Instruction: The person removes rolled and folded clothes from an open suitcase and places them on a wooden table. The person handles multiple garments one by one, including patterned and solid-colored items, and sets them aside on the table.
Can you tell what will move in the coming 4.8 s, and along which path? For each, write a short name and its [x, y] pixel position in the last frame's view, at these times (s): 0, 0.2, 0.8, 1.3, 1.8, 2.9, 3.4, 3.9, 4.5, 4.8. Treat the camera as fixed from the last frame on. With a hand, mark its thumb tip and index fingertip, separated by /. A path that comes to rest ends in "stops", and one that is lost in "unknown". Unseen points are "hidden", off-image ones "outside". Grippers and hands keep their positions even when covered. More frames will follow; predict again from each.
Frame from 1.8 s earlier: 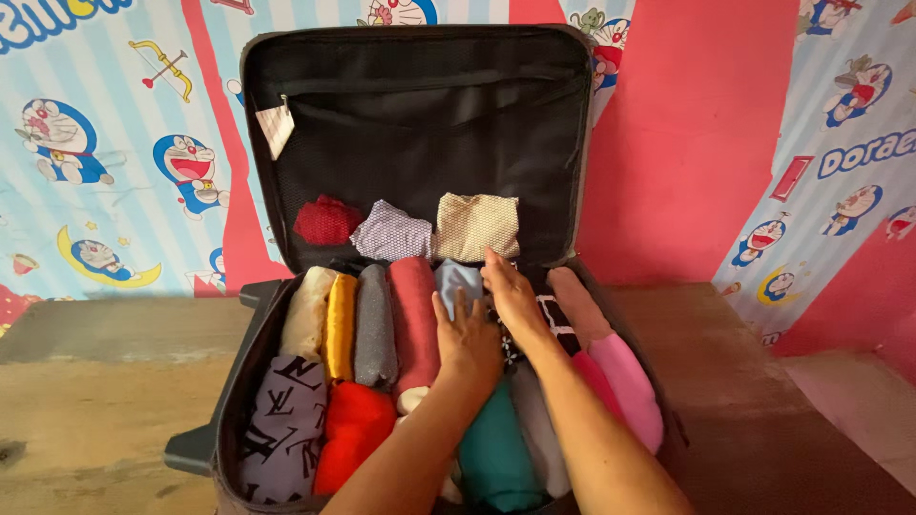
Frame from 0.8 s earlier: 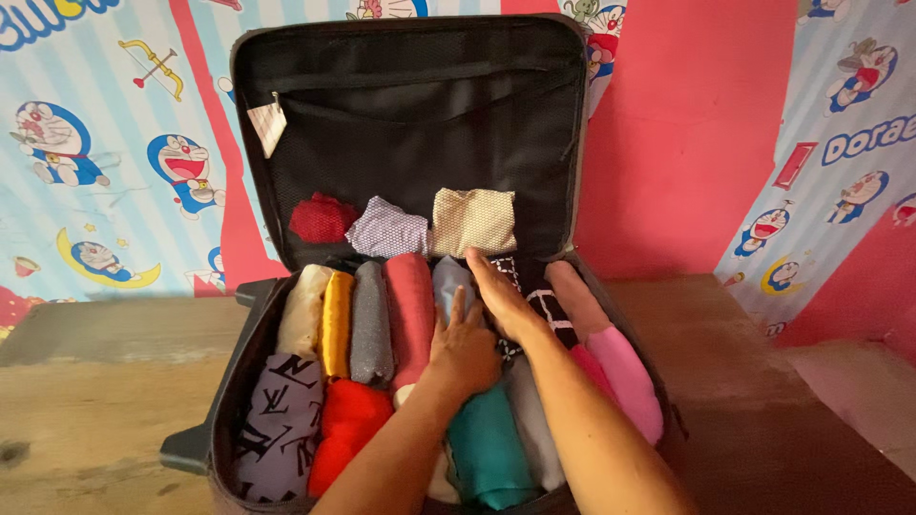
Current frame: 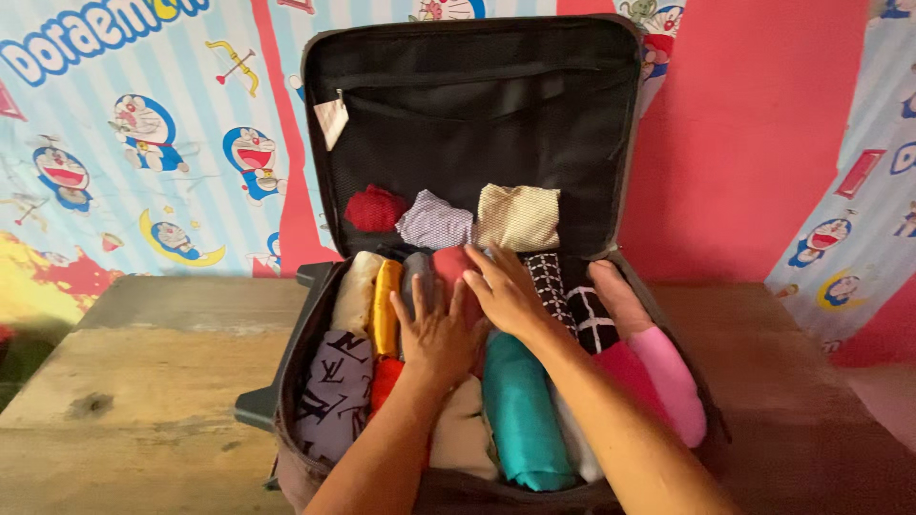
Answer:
left hand: [487, 321]/[456, 277] [492, 319]/[458, 268] [486, 334]/[461, 287] [424, 443]/[423, 378] [425, 444]/[431, 408] [460, 440]/[439, 391] [458, 438]/[438, 391] [459, 428]/[440, 372] [587, 432]/[570, 368] [624, 383]/[596, 318]
right hand: [470, 274]/[473, 246] [435, 278]/[434, 269] [433, 286]/[429, 275] [463, 455]/[455, 379] [447, 474]/[438, 409] [528, 425]/[529, 371] [529, 426]/[530, 373] [557, 405]/[557, 356] [664, 337]/[652, 316] [645, 329]/[642, 316]

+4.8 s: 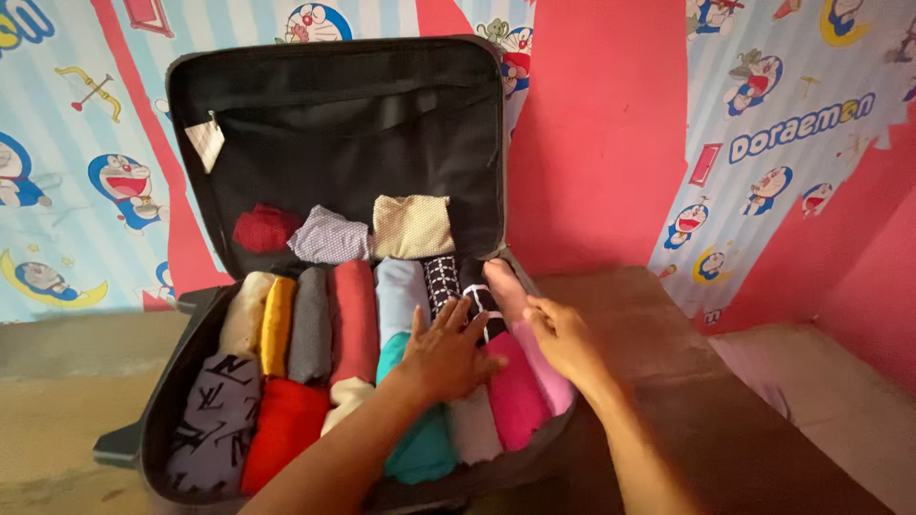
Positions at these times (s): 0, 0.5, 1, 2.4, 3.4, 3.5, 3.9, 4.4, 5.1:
peach rolled cloth: [505, 289] [505, 289] [496, 281] [408, 278] [474, 304] [526, 287] [587, 330] [567, 321] [572, 330]
left hand: [509, 362]/[486, 307] [500, 366]/[475, 320] [493, 366]/[471, 324] [430, 300]/[423, 270] [473, 318]/[480, 293] [500, 331]/[487, 295] [564, 417]/[545, 355] [569, 446]/[554, 379] [543, 418]/[516, 354]
right hand: [531, 312]/[531, 301] [515, 300]/[511, 292] [490, 282]/[501, 280] [438, 314]/[443, 286] [494, 296]/[490, 288] [546, 281]/[544, 277] [596, 316]/[603, 321] [571, 328]/[566, 329] [588, 298]/[589, 291]

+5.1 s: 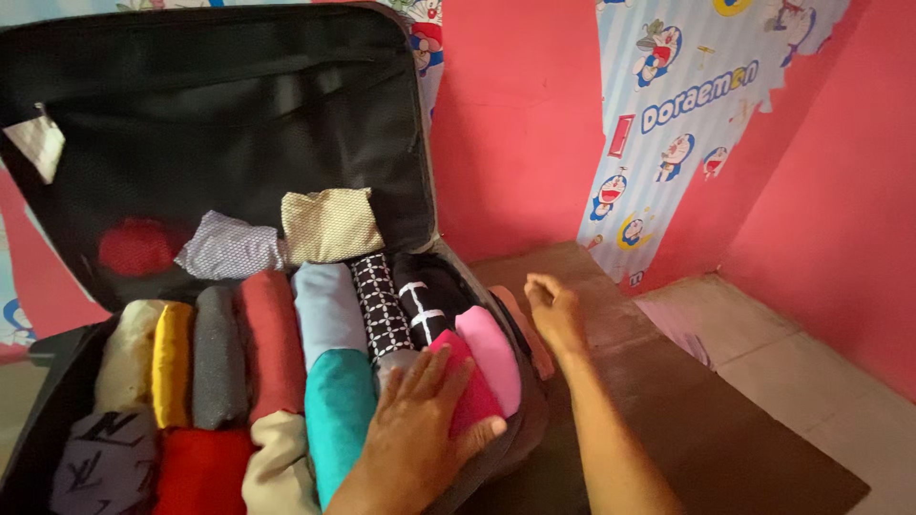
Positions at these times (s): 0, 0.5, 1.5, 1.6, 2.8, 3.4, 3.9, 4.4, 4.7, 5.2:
light pink rolled cloth: [492, 353] [484, 362] [378, 373] [377, 374] [554, 297] [535, 326] [526, 331] stops
magenta rolled cloth: [468, 383] [468, 383] [468, 383] [468, 383] [468, 383] [468, 383] [468, 383] [443, 401] [429, 378] [355, 370]
left hand: [499, 427]/[463, 361] [464, 431]/[434, 362] [430, 355]/[414, 308] [423, 349]/[410, 311] [537, 426]/[508, 355] [537, 446]/[506, 373] [457, 388]/[434, 335] [419, 383]/[414, 338] [424, 365]/[410, 350] [376, 327]/[388, 296]
right hand: [528, 285]/[528, 278] [459, 315]/[479, 306] [413, 315]/[417, 253] [408, 315]/[413, 257] [552, 305]/[569, 277] [542, 320]/[546, 331] [533, 280]/[537, 273] [434, 383]/[432, 318] [440, 338]/[442, 272] [391, 342]/[398, 257]

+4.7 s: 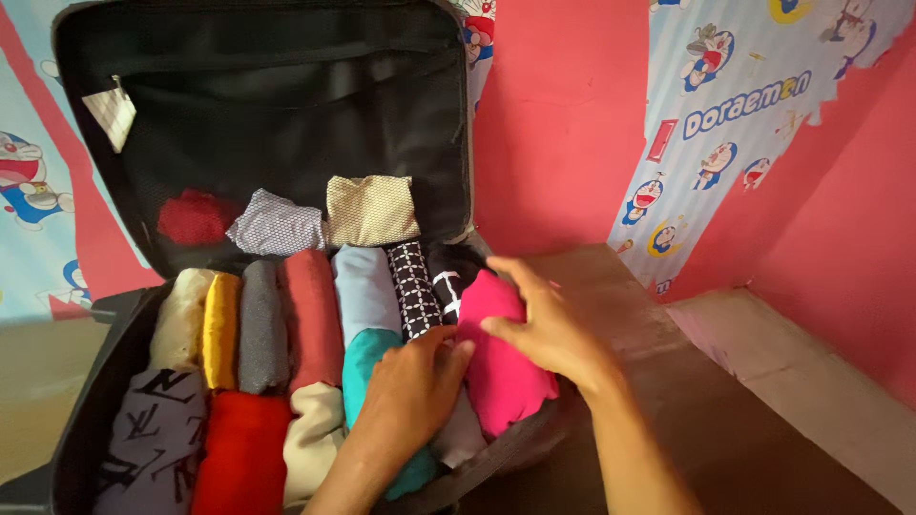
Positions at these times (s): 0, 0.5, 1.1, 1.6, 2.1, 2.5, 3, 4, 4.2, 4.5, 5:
magenta rolled cloth: [501, 352] [440, 336] [447, 338] [628, 320] [618, 424] [595, 421] stops
black garment with wide white grid lines: [452, 282] [452, 282] [452, 282] [452, 282] [452, 282] [452, 282] [452, 282] [464, 297] [465, 299] [464, 290] [452, 286]
left hand: [470, 348]/[454, 333] [432, 306]/[439, 279] [433, 303]/[441, 279] [519, 341]/[515, 303] [542, 369]/[535, 330] [526, 361]/[520, 324] [472, 328]/[463, 302] [442, 313]/[440, 303] [441, 312]/[440, 303] [439, 313]/[444, 303] [440, 305]/[434, 291]
right hand: [485, 324]/[491, 260] [447, 321]/[458, 241] [447, 325]/[451, 271] [612, 303]/[617, 282] [591, 405]/[600, 374] [581, 388]/[584, 373] [582, 393]/[580, 377] [470, 312]/[478, 286] [471, 306]/[486, 289] [466, 311]/[476, 299] [474, 324]/[484, 272]

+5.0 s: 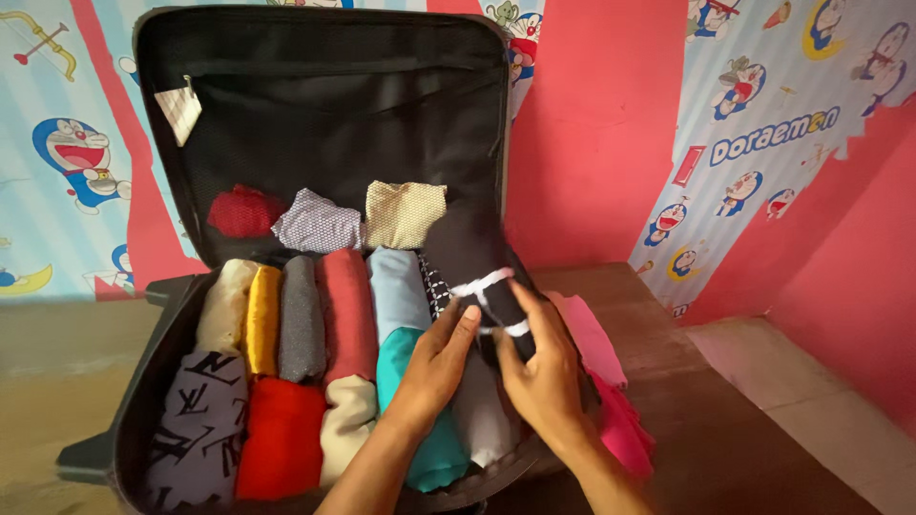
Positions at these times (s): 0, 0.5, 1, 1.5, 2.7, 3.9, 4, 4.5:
black garment with wide white grid lines: [487, 293] [461, 339] [478, 344] [407, 428] [402, 484] [387, 489] [386, 491] [565, 473]
left hand: [470, 311]/[461, 298] [452, 302]/[458, 289] [440, 296]/[446, 296] [402, 475]/[374, 378] outside/[391, 414] [405, 503]/[389, 445] outside/[420, 480] [552, 474]/[527, 417]
right hand: [502, 331]/[514, 283] [500, 377]/[482, 335] [501, 366]/[508, 312] [462, 480]/[444, 397] [467, 499]/[458, 449] [458, 485]/[444, 456] [461, 492]/[441, 465] [574, 484]/[568, 415]

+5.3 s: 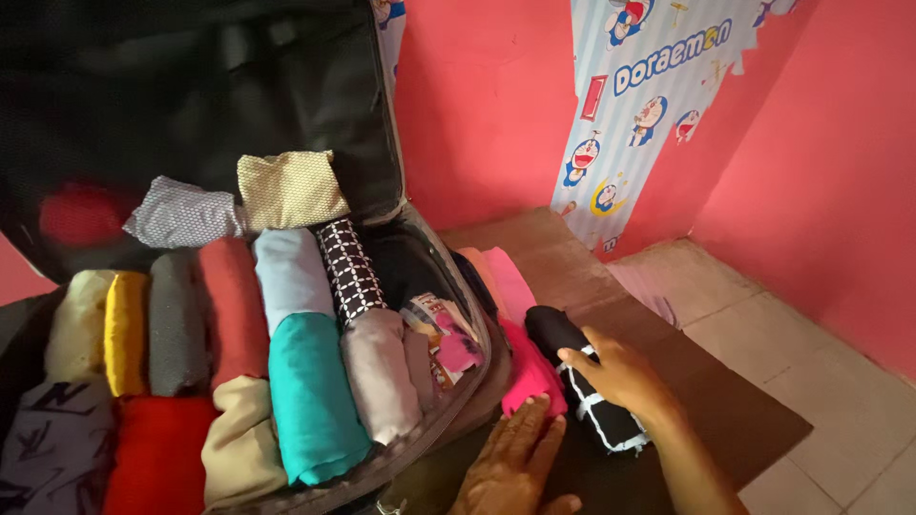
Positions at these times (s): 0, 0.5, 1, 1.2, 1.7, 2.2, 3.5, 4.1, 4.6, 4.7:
black garment with wide white grid lines: [585, 379] [568, 377] [558, 379] stops
light gray rolled cloth: [382, 375] [382, 375] [382, 375] [382, 375] [359, 386] [312, 318] [562, 260] [539, 275] [531, 271] [531, 271]
left hand: [577, 502]/[554, 417] [575, 511]/[555, 425] [453, 417]/[435, 328] [353, 374]/[346, 315] [333, 364]/[337, 336] [349, 332]/[349, 360] [519, 415]/[485, 340] [522, 433]/[492, 351] [505, 422]/[472, 343] [486, 401]/[453, 326]
right hand: [565, 351]/[590, 328] [546, 346]/[567, 327] [527, 312]/[536, 292] [421, 333]/[432, 301] [374, 365]/[367, 306] [368, 336]/[375, 247] [564, 269]/[586, 239] [544, 283]/[556, 267] [538, 269]/[550, 247] [523, 254]/[531, 233]

